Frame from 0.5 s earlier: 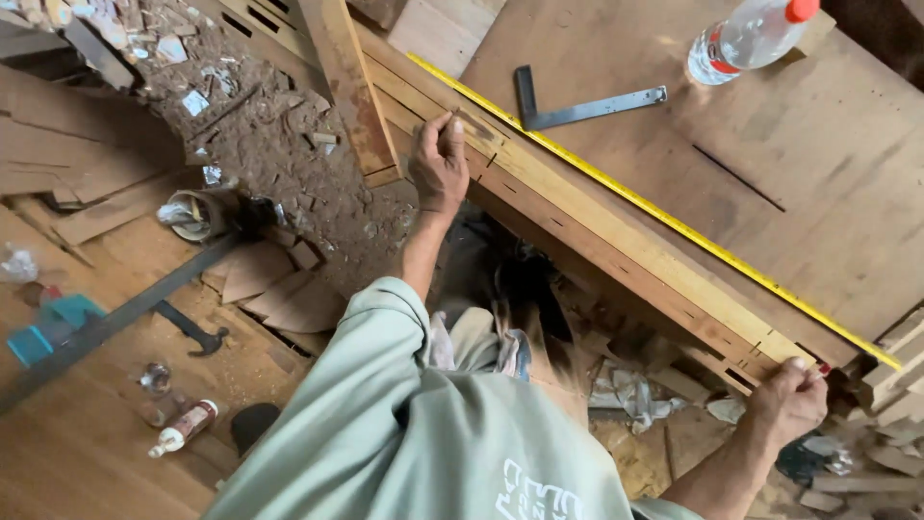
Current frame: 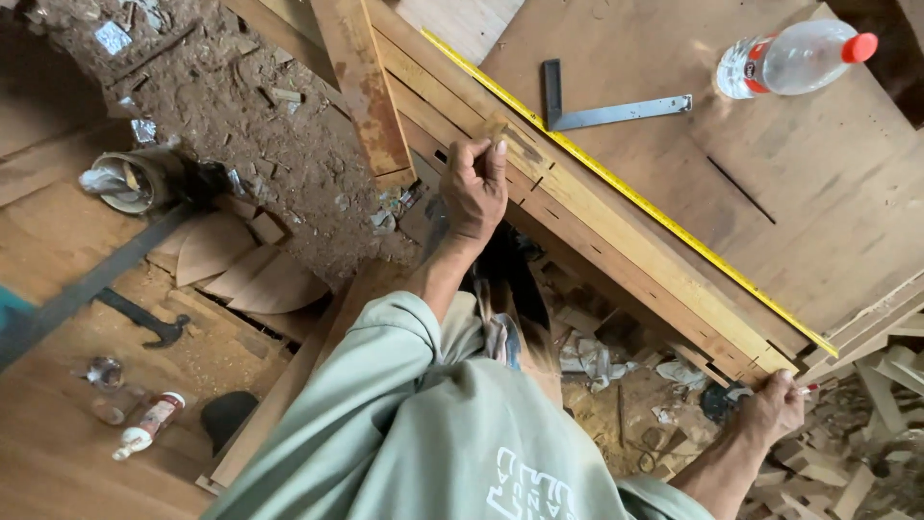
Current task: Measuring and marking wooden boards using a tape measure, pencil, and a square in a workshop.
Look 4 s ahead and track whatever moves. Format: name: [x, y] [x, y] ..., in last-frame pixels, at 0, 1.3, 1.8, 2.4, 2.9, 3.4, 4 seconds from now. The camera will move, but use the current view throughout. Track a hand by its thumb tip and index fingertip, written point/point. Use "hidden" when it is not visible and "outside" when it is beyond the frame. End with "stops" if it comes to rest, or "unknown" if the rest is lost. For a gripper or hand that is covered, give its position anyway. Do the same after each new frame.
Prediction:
pale wooden strip with pencil marks: [638, 254] [636, 252] [639, 251] [650, 257] [600, 237] [585, 233] [650, 259]
red pencil: [808, 389] [809, 390] [811, 390] [810, 389] [875, 403] [857, 354] [738, 342]
left hand: [500, 146]/[488, 151] [501, 142]/[492, 152] [503, 142]/[492, 153] [513, 147]/[495, 160] [495, 140]/[468, 158] [489, 142]/[465, 155] [499, 146]/[487, 151]
right hand: [789, 375]/[778, 379] [786, 373]/[775, 378] [788, 374]/[779, 384] [794, 381]/[774, 384] [870, 390]/[847, 379] [850, 342]/[832, 334] [701, 365]/[767, 327]

